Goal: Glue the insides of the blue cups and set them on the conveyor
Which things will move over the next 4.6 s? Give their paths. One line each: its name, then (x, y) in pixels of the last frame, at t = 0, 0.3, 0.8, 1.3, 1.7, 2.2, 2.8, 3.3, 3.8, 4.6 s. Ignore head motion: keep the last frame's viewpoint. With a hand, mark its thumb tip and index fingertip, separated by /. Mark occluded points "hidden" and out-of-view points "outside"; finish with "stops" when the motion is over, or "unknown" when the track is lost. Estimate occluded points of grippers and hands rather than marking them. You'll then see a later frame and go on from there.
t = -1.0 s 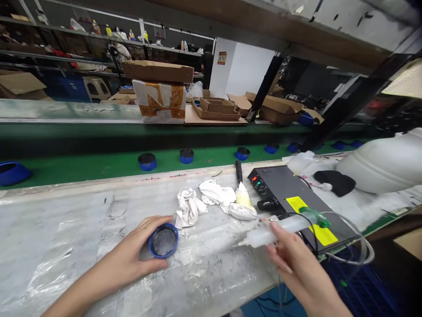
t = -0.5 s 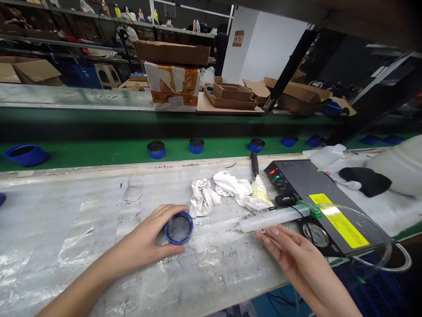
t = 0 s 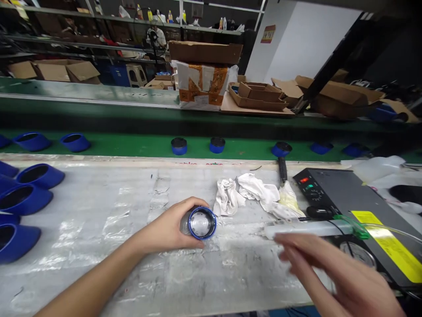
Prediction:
blue cup: (200, 223) (194, 220) (186, 214) (186, 214) (188, 218) (191, 223) (189, 219) (188, 224) (184, 211) (181, 206)
crumpled white rag: (228, 196) (224, 203) (234, 215) (229, 216) (210, 223) (214, 244) (246, 253) (228, 209) (229, 208) (221, 216)
left hand: (205, 247)/(208, 211) (200, 248)/(207, 209) (190, 215)/(196, 204) (190, 212)/(194, 208) (192, 216)/(199, 210) (195, 235)/(199, 216) (190, 230)/(198, 210) (177, 259)/(193, 207) (177, 248)/(192, 200) (175, 233)/(188, 193)
right hand: (265, 243)/(252, 234) (231, 202)/(218, 203) (236, 220)/(227, 219) (231, 223)/(226, 216) (215, 227)/(200, 215) (215, 241)/(200, 243) (245, 249)/(227, 253) (237, 213)/(225, 201) (240, 221)/(232, 208) (229, 209)/(218, 207)

